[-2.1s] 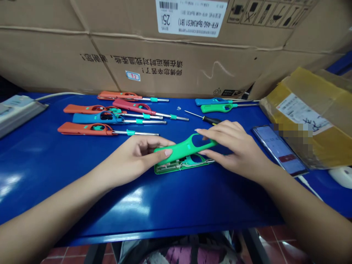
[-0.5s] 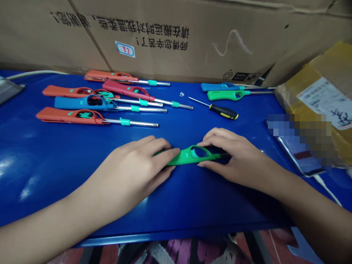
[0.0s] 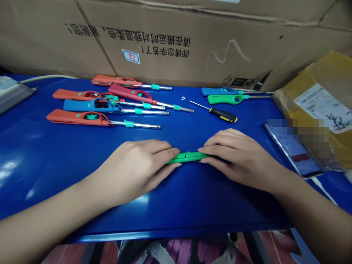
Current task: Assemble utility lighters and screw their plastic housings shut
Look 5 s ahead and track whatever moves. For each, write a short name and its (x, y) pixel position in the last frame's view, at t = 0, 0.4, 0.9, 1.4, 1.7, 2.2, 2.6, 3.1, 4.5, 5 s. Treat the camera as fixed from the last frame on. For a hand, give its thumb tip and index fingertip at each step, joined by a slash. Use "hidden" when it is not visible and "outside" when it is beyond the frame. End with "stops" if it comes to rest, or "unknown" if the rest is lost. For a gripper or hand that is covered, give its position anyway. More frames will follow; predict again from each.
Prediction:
green utility lighter: (189, 157) (189, 158) (193, 149) (192, 144) (187, 148) (190, 158) (187, 148) (192, 140) (204, 153) (201, 152)
black and yellow screwdriver: (218, 114) (218, 114) (218, 114) (218, 114) (218, 114) (218, 114) (218, 114) (218, 114) (225, 111) (239, 89)
left hand: (177, 165)/(181, 156) (179, 166)/(184, 158) (180, 159)/(183, 147) (180, 153)/(180, 148) (177, 134)/(182, 142) (184, 167)/(193, 157) (183, 156)/(185, 147) (179, 146)/(180, 136) (182, 160)/(191, 148) (185, 91)/(183, 87)
right hand: (206, 162)/(198, 154) (201, 158)/(199, 156) (209, 152)/(207, 148) (216, 143)/(212, 141) (203, 159)/(194, 138) (199, 164)/(193, 155) (206, 152)/(199, 146) (212, 144)/(209, 142) (224, 117)/(223, 111) (231, 99)/(226, 97)

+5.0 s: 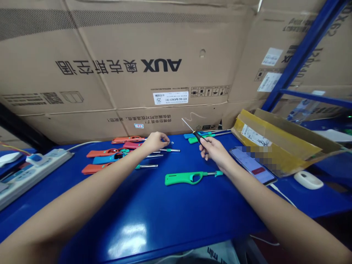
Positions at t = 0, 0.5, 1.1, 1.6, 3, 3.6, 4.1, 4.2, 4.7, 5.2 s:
green utility lighter: (187, 177) (187, 177) (187, 177) (187, 177) (187, 177) (187, 177) (187, 177) (187, 177) (187, 177) (186, 191)
black and yellow screwdriver: (198, 137) (194, 141) (189, 147) (184, 153) (193, 150) (196, 161) (194, 161) (193, 161) (190, 161) (194, 154)
left hand: (172, 141)/(171, 138) (175, 140)/(174, 138) (182, 163)/(180, 166) (185, 169)/(184, 170) (163, 166)/(162, 171) (167, 181)/(169, 183) (166, 181)/(169, 182) (167, 181)/(169, 182) (166, 179)/(167, 181) (172, 197)/(171, 180)

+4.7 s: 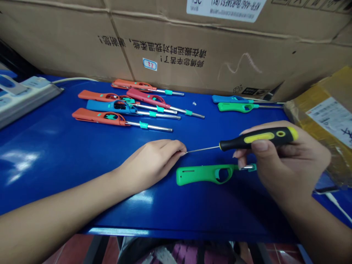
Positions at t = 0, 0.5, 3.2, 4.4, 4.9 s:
green utility lighter: (209, 174) (208, 174) (195, 174) (211, 162) (216, 157)
black and yellow screwdriver: (245, 141) (279, 131) (196, 182) (208, 144) (228, 143)
tiny silver screw: (186, 153) (196, 156) hidden hidden hidden
left hand: (183, 154)/(184, 155) (191, 182)/(192, 157) (192, 184)/(192, 172) (198, 169)/(195, 161) (202, 167)/(199, 159)
right hand: (242, 136)/(246, 137) (338, 109)/(280, 121) unknown

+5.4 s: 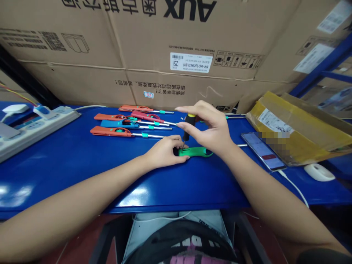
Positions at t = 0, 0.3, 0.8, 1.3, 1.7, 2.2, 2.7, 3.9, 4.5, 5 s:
green utility lighter: (195, 152) (195, 152) (194, 152) (195, 151) (195, 151) (196, 151) (197, 151) (186, 154) (179, 142) (184, 144)
black and yellow screwdriver: (188, 128) (185, 128) (183, 129) (188, 130) (187, 128) (185, 129) (188, 127) (205, 122) (200, 127) (200, 127)
left hand: (188, 157)/(186, 154) (188, 157)/(186, 153) (187, 157)/(185, 154) (188, 157)/(187, 152) (188, 157)/(188, 152) (189, 157)/(186, 154) (189, 157)/(189, 152) (188, 166)/(186, 153) (179, 148)/(176, 150) (183, 146)/(177, 158)
right hand: (184, 122)/(177, 109) (184, 122)/(177, 110) (183, 126)/(172, 114) (183, 126)/(174, 110) (184, 123)/(176, 112) (185, 128)/(175, 114) (185, 125)/(175, 111) (207, 121)/(203, 119) (207, 127)/(201, 126) (196, 147)/(194, 148)

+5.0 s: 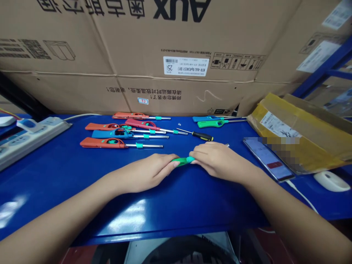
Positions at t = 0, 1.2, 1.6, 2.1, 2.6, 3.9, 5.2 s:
green utility lighter: (180, 161) (181, 174) (179, 174) (177, 167) (184, 139) (211, 119) (211, 119)
orange lighter housing body: (102, 144) (102, 144) (102, 144) (102, 144) (102, 144) (109, 144) (183, 182)
left hand: (180, 163)/(174, 174) (184, 176)/(177, 179) (184, 176)/(175, 181) (183, 170)/(177, 175) (186, 144)/(181, 141) (130, 147)/(130, 141) (174, 167)/(182, 160)
right hand: (195, 161)/(192, 160) (190, 171)/(195, 177) (189, 170)/(192, 175) (187, 165)/(190, 168) (203, 140)/(199, 135) (198, 147)/(198, 150) (205, 169)/(212, 174)

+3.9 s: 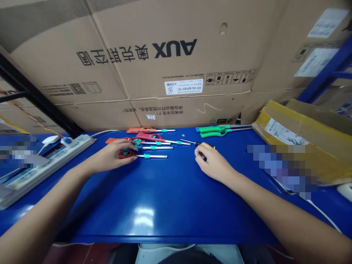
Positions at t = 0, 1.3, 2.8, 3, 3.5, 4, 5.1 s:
orange lighter housing body: (122, 155) (182, 190) (180, 190) (181, 190) (181, 187) (181, 186) (183, 193)
orange lighter housing cover: hidden (183, 175) (179, 165) (179, 165) (179, 165) (179, 165) (176, 159)
teal plastic trigger: hidden (193, 186) (191, 184) (192, 175) (200, 170) (195, 164) (195, 164)
lighter fuel tank and nozzle assembly: hidden (173, 188) (176, 174) (177, 175) (177, 172) (177, 171) (172, 170)
left hand: (138, 158)/(139, 152) (174, 175)/(182, 169) (175, 189)/(174, 185) (176, 189)/(174, 186) (171, 178)/(177, 181) (176, 192)/(173, 183) (167, 163)/(167, 164)
right hand: (198, 157)/(198, 160) (203, 177)/(210, 183) (197, 189)/(204, 190) (196, 181)/(202, 184) (203, 175)/(206, 175) (212, 186)/(212, 185) (196, 160)/(195, 161)

